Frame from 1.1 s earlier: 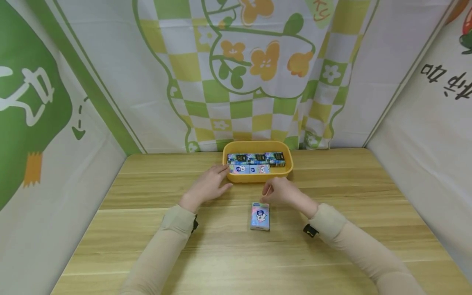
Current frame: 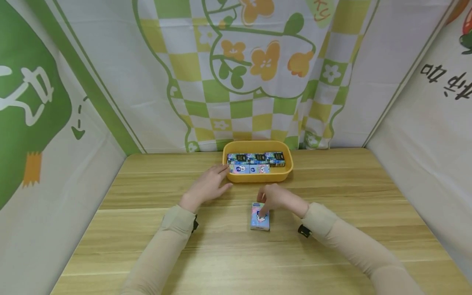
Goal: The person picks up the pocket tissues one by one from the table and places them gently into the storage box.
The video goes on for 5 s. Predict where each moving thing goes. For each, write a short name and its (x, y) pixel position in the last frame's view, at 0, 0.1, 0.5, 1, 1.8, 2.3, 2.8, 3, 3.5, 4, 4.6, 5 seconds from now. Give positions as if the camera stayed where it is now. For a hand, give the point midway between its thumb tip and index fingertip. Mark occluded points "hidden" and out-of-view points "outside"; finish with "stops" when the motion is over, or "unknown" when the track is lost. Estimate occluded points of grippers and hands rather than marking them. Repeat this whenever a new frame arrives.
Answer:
light blue pocket tissue pack: (260, 216) (260, 216) (260, 216) (260, 217) (260, 217) (260, 218) (261, 217) (263, 214) (265, 204) (268, 196) (273, 187) (276, 180)
right hand: (252, 208) (251, 208) (251, 209) (252, 210) (255, 211) (256, 211) (256, 210) (257, 207) (261, 196) (266, 191) (271, 183) (274, 177)

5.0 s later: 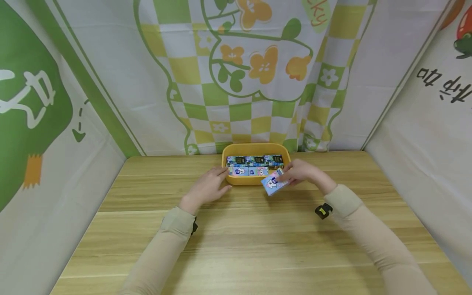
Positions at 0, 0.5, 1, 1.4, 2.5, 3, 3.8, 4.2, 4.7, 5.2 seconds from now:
light blue pocket tissue pack: (275, 182) (277, 176) (280, 167) (280, 163) (279, 167) stops
right hand: (273, 179) (276, 173) (277, 165) (277, 161) (275, 165) (275, 164) (276, 166) stops

